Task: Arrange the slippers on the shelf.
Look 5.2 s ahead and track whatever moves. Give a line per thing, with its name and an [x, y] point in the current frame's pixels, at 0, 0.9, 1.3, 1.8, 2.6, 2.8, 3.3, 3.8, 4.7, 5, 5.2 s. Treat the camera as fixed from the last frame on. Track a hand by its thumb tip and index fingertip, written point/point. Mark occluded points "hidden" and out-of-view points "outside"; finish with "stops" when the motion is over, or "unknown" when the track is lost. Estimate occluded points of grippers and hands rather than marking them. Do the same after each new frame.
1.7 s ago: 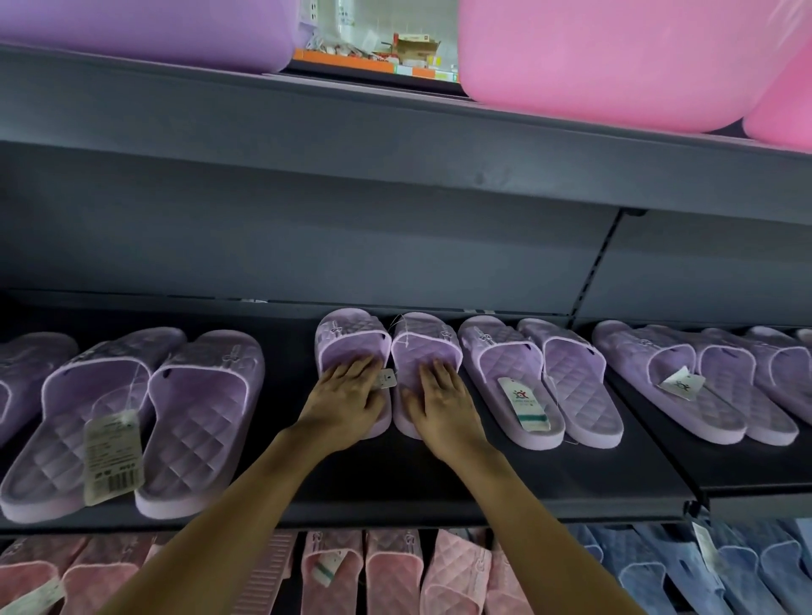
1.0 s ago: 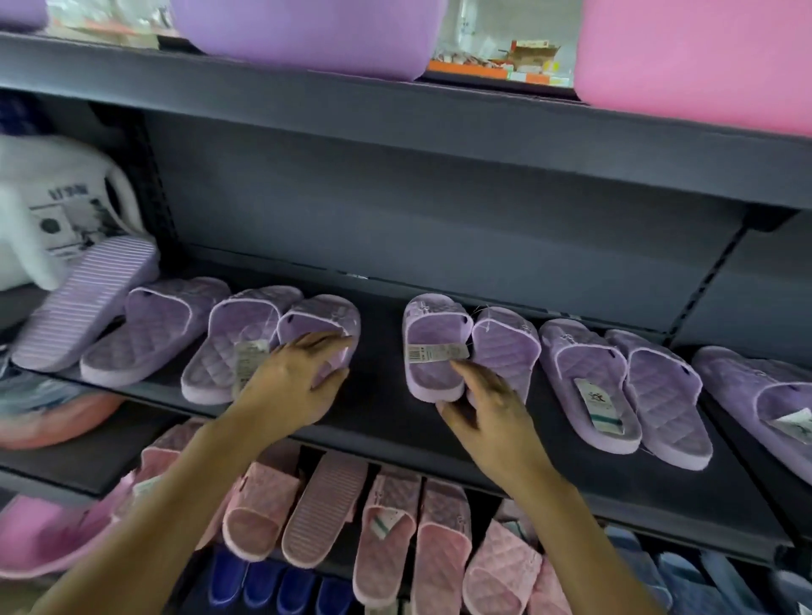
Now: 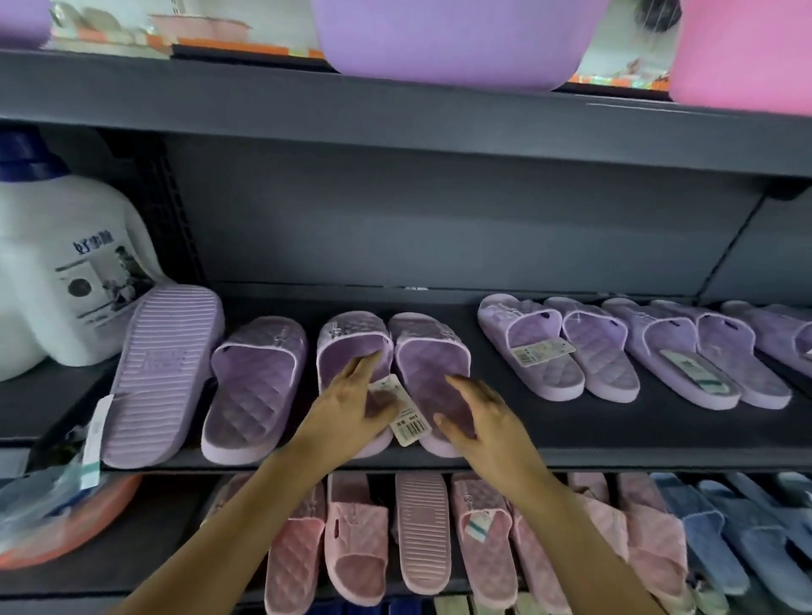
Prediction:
purple quilted slipper with tag: [354, 378] [366, 365] [380, 349] stops
purple quilted slipper: [433, 380] [439, 371] [451, 352] stops
left hand: [405, 402]/[383, 347] [400, 381]/[386, 336] [418, 356]/[399, 321] [418, 353]/[400, 317] [449, 399]/[432, 347] [429, 379]/[428, 347] [419, 389]/[423, 342] [247, 405]/[243, 359] [154, 388]/[145, 348] [160, 389]/[157, 355] [134, 384]/[147, 351]
right hand: [433, 414]/[442, 371] [428, 392]/[437, 388] [442, 366]/[451, 349] [443, 367]/[450, 363] [445, 361]/[447, 346] [443, 360]/[447, 343] [439, 360]/[449, 334] [343, 392]/[350, 353] [147, 437]/[227, 395] [188, 439]/[236, 397] [189, 435]/[238, 392]

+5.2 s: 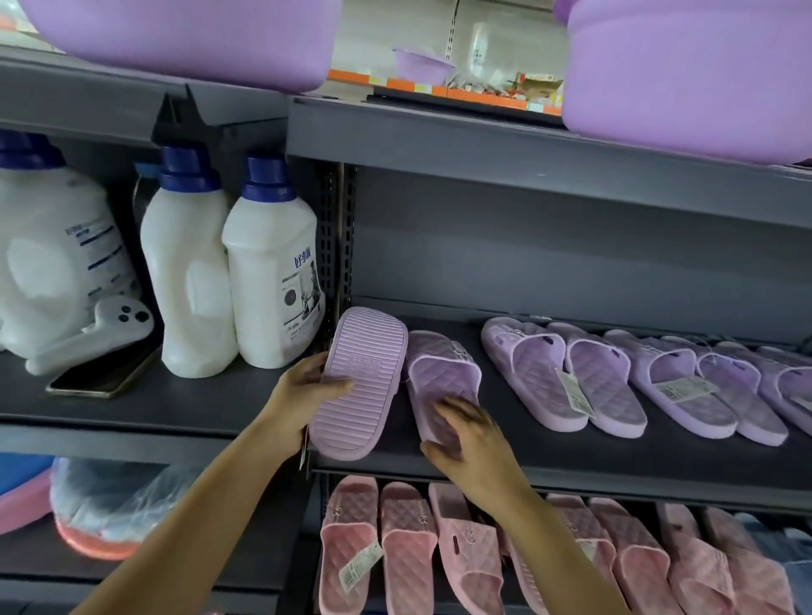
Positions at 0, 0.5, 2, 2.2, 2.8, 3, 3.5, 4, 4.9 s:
purple quilted slipper with tag: [359, 383] [343, 352] [437, 375] [391, 369] [312, 397] [333, 406] [380, 381] [386, 386] [393, 380]
purple quilted slipper: [443, 392] [410, 388] [406, 421] [406, 421] [412, 391] [428, 390] [477, 392] [481, 390] [463, 382]
left hand: [352, 391]/[354, 360] [333, 351]/[317, 305] [433, 342]/[419, 326] [402, 344]/[380, 303] [332, 356]/[312, 331] [350, 364]/[332, 337] [377, 338]/[366, 341] [379, 344]/[356, 333] [404, 383]/[411, 364]
right hand: [420, 443]/[428, 405] [382, 425]/[390, 391] [453, 351]/[437, 349] [453, 347]/[440, 343] [426, 383]/[424, 365] [441, 383]/[440, 364] [489, 389]/[491, 368] [474, 408]/[478, 402] [456, 408]/[454, 372]

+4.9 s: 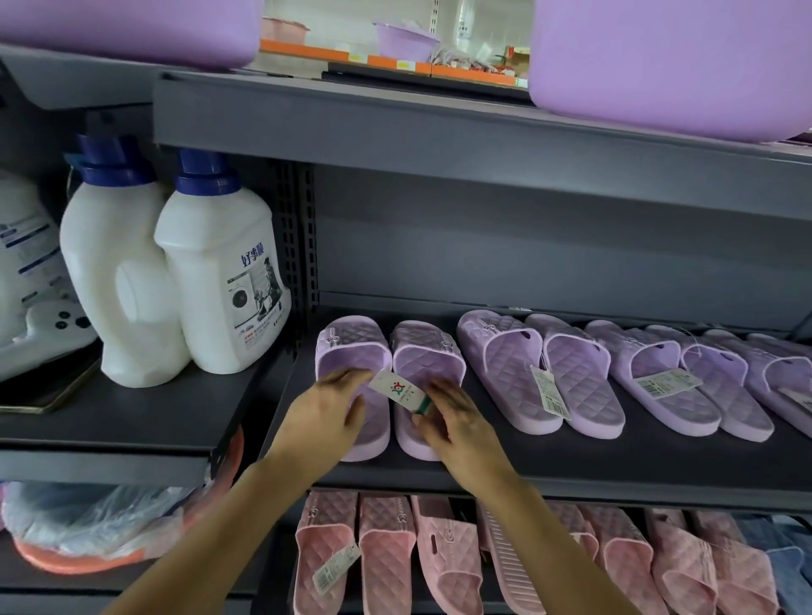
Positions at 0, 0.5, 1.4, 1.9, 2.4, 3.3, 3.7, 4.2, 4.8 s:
purple quilted slipper with tag: [353, 385] [350, 363] [347, 351] [350, 352] [350, 352] hidden hidden hidden hidden
purple quilted slipper: [426, 387] [418, 366] [416, 356] [419, 357] [419, 357] hidden hidden hidden hidden
pink quilted slipper with tag: [325, 553] [325, 553] [325, 553] [325, 553] [325, 553] [326, 542] [325, 545] [324, 543] [336, 504]
pink quilted slipper: [386, 555] [386, 555] [386, 555] [386, 555] [386, 555] [387, 549] [385, 546] [380, 543] [386, 506]
left hand: [360, 390]/[371, 368] [376, 368]/[371, 350] [357, 376]/[362, 341] [356, 499]/[362, 453] outside/[335, 596] [336, 568]/[327, 548] [330, 565]/[320, 565] [338, 554]/[330, 540] [353, 519]/[346, 505]
right hand: [416, 416]/[420, 374] [406, 383]/[418, 354] [401, 398]/[414, 367] [453, 526]/[444, 480] outside/[430, 583] outside/[381, 565] [367, 577]/[384, 548] [355, 572]/[375, 548] [364, 534]/[381, 500]

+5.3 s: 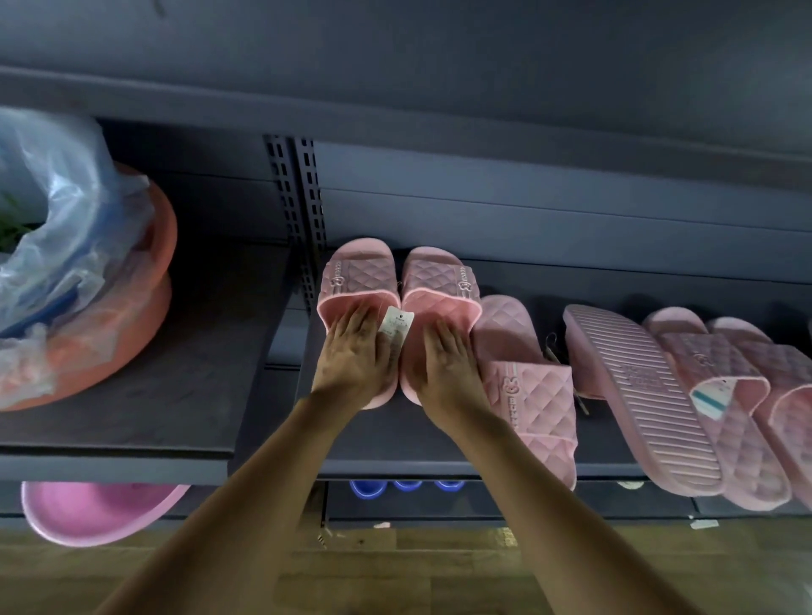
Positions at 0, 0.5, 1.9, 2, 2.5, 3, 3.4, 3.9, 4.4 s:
pink quilted slipper: [525, 391] [525, 391] [536, 391] [535, 394] [553, 413] [569, 371] [579, 320] [613, 324] [613, 324]
pink quilted slipper with tag: [642, 398] [642, 398] [668, 378] [684, 373] [738, 400] [774, 422] [801, 421] [757, 500] [612, 468]
left hand: [390, 333]/[373, 313] [427, 373]/[422, 326] [572, 421]/[500, 354] [569, 426]/[500, 356] [561, 462]/[519, 359] [558, 407]/[548, 317] [554, 346]/[567, 284] [636, 427]/[578, 425] [602, 434]/[553, 422]
right hand: [409, 349]/[430, 310] [513, 436]/[515, 383] [718, 430]/[676, 373] [746, 416]/[687, 379] outside/[745, 399] outside outside outside/[755, 483] [723, 485]/[699, 493]

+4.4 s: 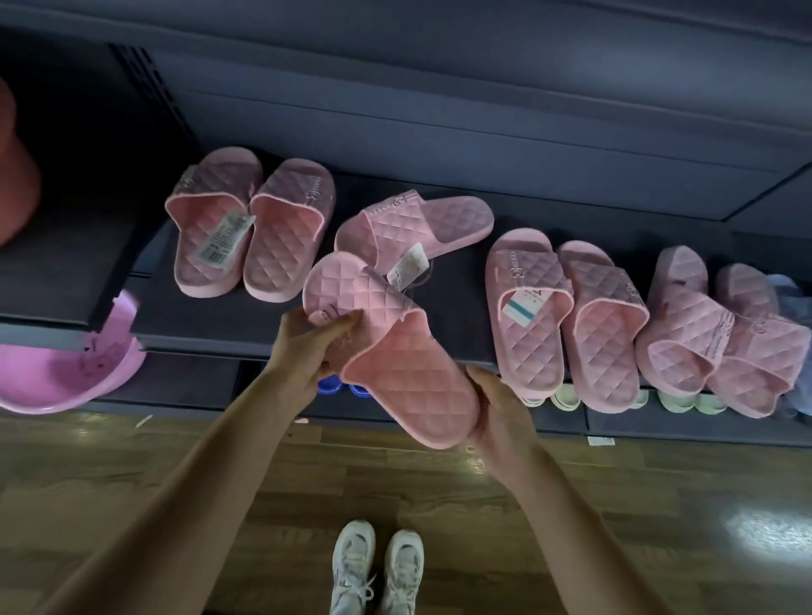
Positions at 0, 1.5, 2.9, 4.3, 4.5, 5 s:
pink quilted slipper: [414, 228] [444, 329] [441, 325] [445, 326] [445, 322] [445, 283]
pink quilted slipper with tag: [390, 350] [333, 332] [362, 322] [367, 301] [367, 302] [372, 273]
left hand: [364, 317]/[354, 313] [324, 283]/[304, 247] [377, 382]/[374, 336] [356, 376]/[369, 345] [379, 353]/[374, 323] [391, 292]/[383, 277]
right hand: [464, 364]/[434, 366] [435, 305]/[446, 330] [446, 304]/[443, 312] [427, 366]/[440, 335] [413, 369]/[437, 331] [417, 323]/[437, 289]

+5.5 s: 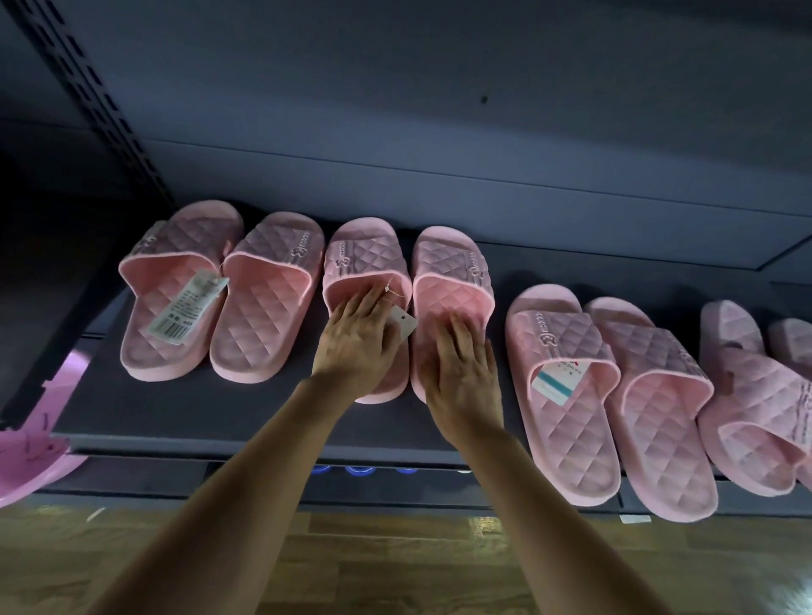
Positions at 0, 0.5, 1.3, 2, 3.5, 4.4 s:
pink quilted slipper with tag: [563, 392] [563, 392] [563, 392] [563, 392] [580, 381] [551, 313]
pink quilted slipper: [653, 407] [653, 407] [653, 407] [653, 407] [647, 389] [612, 321]
left hand: [393, 323]/[385, 304] [393, 328]/[386, 311] [421, 418]/[406, 354] [686, 475]/[608, 396] [608, 430]/[587, 397] [576, 346]/[565, 318]
right hand: [423, 340]/[436, 316] [420, 331]/[435, 309] [518, 459]/[539, 391] [763, 522]/[723, 433] [636, 452]/[625, 414] [591, 351]/[590, 330]

